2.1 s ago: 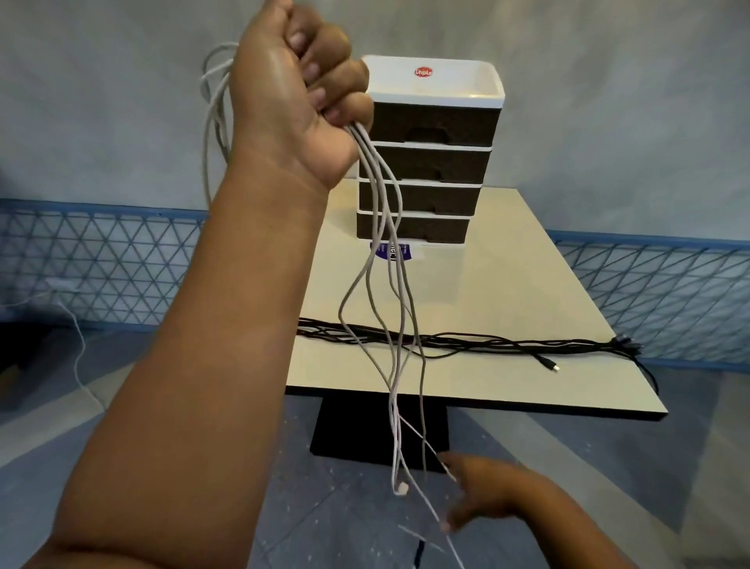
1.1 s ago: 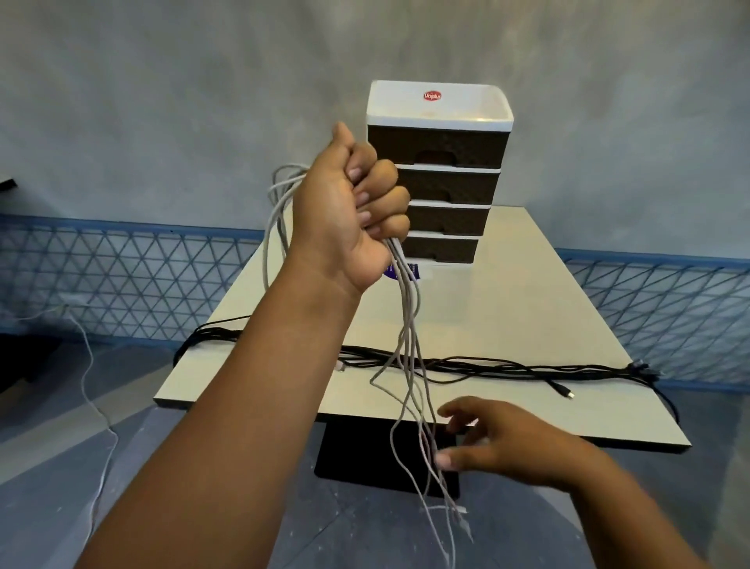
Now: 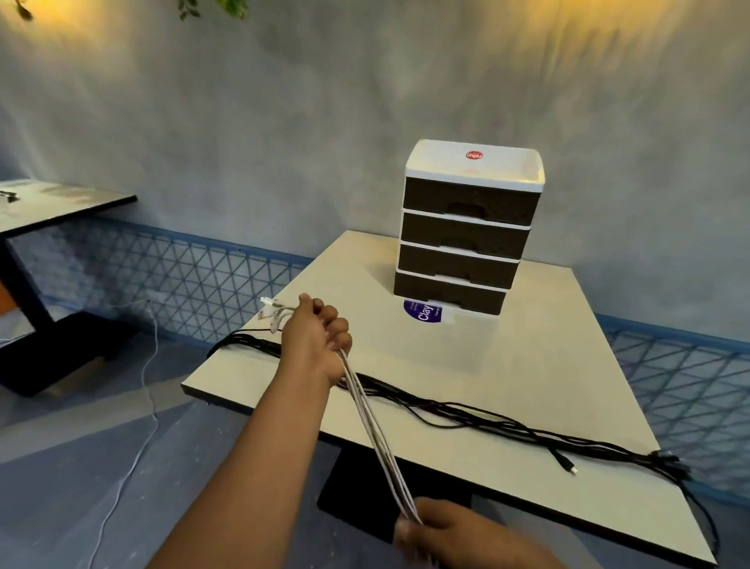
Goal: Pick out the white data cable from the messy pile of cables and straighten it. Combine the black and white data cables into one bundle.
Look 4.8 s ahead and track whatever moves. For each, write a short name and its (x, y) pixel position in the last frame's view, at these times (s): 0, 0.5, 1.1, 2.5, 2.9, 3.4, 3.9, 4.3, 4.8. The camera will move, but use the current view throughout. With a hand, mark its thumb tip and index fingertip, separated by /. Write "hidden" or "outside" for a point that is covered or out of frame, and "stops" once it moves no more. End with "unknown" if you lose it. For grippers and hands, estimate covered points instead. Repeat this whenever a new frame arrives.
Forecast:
bunch of white data cables: (375, 428) (405, 451) (334, 414) (133, 335) (145, 341) (179, 303) (172, 316) (163, 277) (141, 256)
bunch of black data cables: (428, 407) (428, 407) (428, 407) (263, 397) (312, 390) (275, 386) (248, 348) (319, 396) (341, 409)
left hand: (308, 294)/(321, 306) (443, 299)/(453, 340) (402, 314)/(385, 347) (134, 287)/(124, 301) (145, 297)/(140, 305) (179, 280)/(208, 288) (187, 271)/(193, 279) (179, 283)/(176, 294) (156, 259)/(151, 274)
right hand: (389, 523)/(397, 544) (468, 284)/(438, 309) (356, 288)/(382, 290) (213, 362)/(228, 352) (209, 345)/(210, 333) (188, 291)/(190, 281) (174, 301)/(176, 293) (171, 322)/(174, 313) (213, 381)/(224, 359)

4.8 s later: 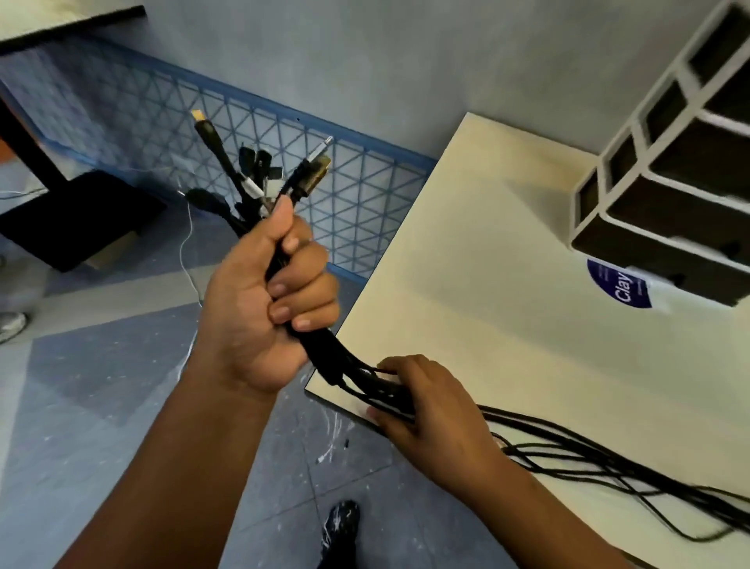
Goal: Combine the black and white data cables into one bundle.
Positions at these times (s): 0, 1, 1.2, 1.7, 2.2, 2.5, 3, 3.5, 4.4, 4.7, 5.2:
right hand: (368, 410)/(376, 367) outside unknown

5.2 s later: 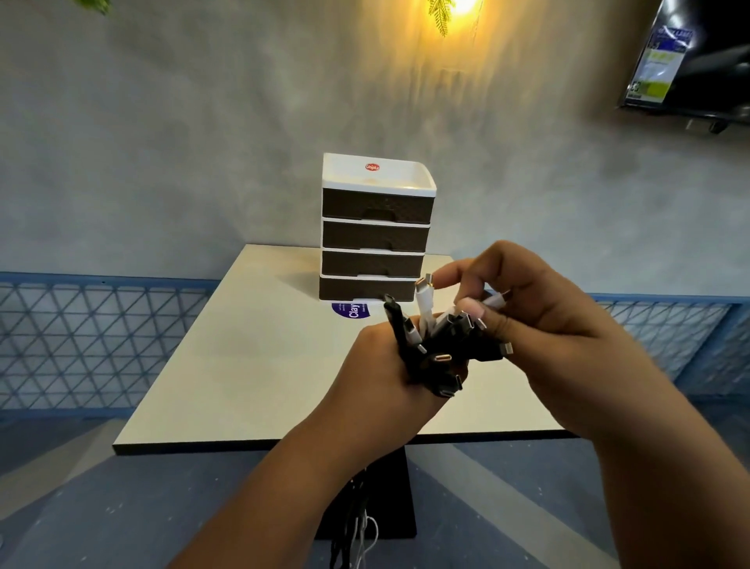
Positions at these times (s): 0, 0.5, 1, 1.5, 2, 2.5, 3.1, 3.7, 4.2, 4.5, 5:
bunch of white data cables: (363, 530) (313, 556) (335, 549) (348, 555) (401, 301) (355, 536) (432, 363) (427, 343) (415, 370) (432, 342) (426, 416)
bunch of black data cables: (349, 504) (424, 369) (316, 568) outside (425, 323) (346, 528) (415, 357) (413, 342) (393, 351) (413, 329) (407, 374)
left hand: (466, 353)/(470, 339) (435, 370)/(431, 377) (414, 337)/(417, 350) (411, 325)/(415, 327) (424, 311)/(430, 319) (436, 329)/(423, 360) (405, 177)/(433, 179) (367, 132)/(359, 192) (305, 240)/(306, 256) (377, 300)/(452, 359) (414, 292)/(408, 326)
right hand: (461, 305)/(465, 313) (446, 303)/(448, 316) (416, 337)/(414, 331) (415, 345)/(425, 328) (410, 325)/(417, 321) (490, 246)/(494, 247) (395, 411)/(400, 427) (387, 397)/(386, 403) (388, 377)/(405, 397) (400, 352)/(410, 368) (387, 450)/(399, 468)

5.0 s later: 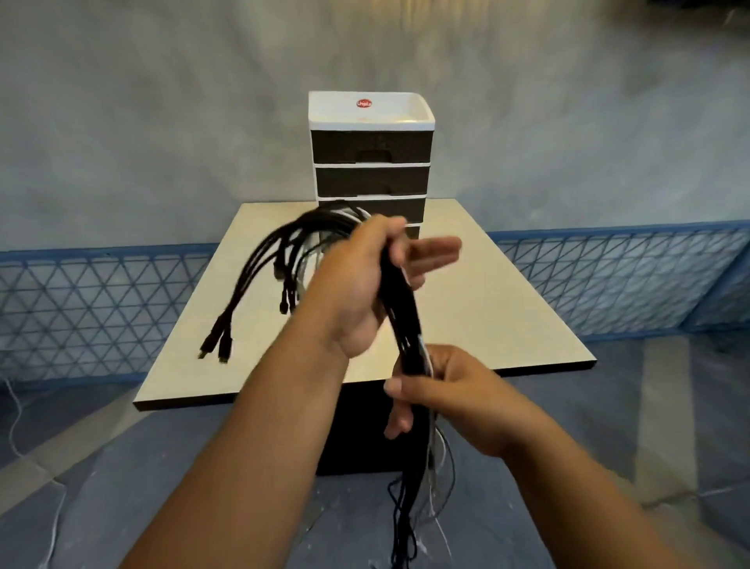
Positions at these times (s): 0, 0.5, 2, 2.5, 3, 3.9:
bunch of white data cables: (424, 352) (401, 285) (345, 128) hidden hidden hidden
bunch of black data cables: (402, 311) (376, 281) hidden hidden hidden hidden
left hand: (405, 225)/(398, 259) (311, 193)/(350, 216) unknown
right hand: (387, 389)/(400, 404) (391, 347)/(423, 360) (423, 462)/(406, 428) unknown

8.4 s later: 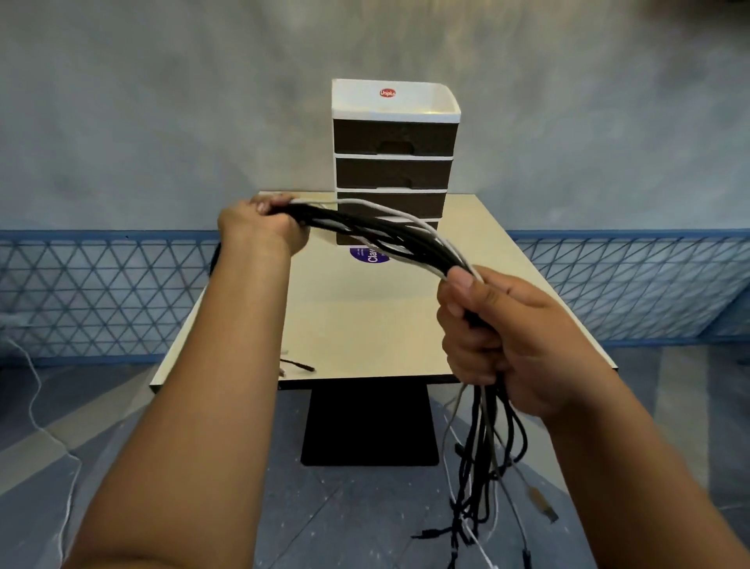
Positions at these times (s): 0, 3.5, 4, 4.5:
bunch of white data cables: (369, 208) (351, 187) (382, 193) (362, 184)
bunch of black data cables: (357, 226) hidden (367, 185) (350, 174)
right hand: (453, 272)/(469, 316) (479, 370)/(468, 399) (359, 363)/(371, 358) (394, 434)/(414, 440)

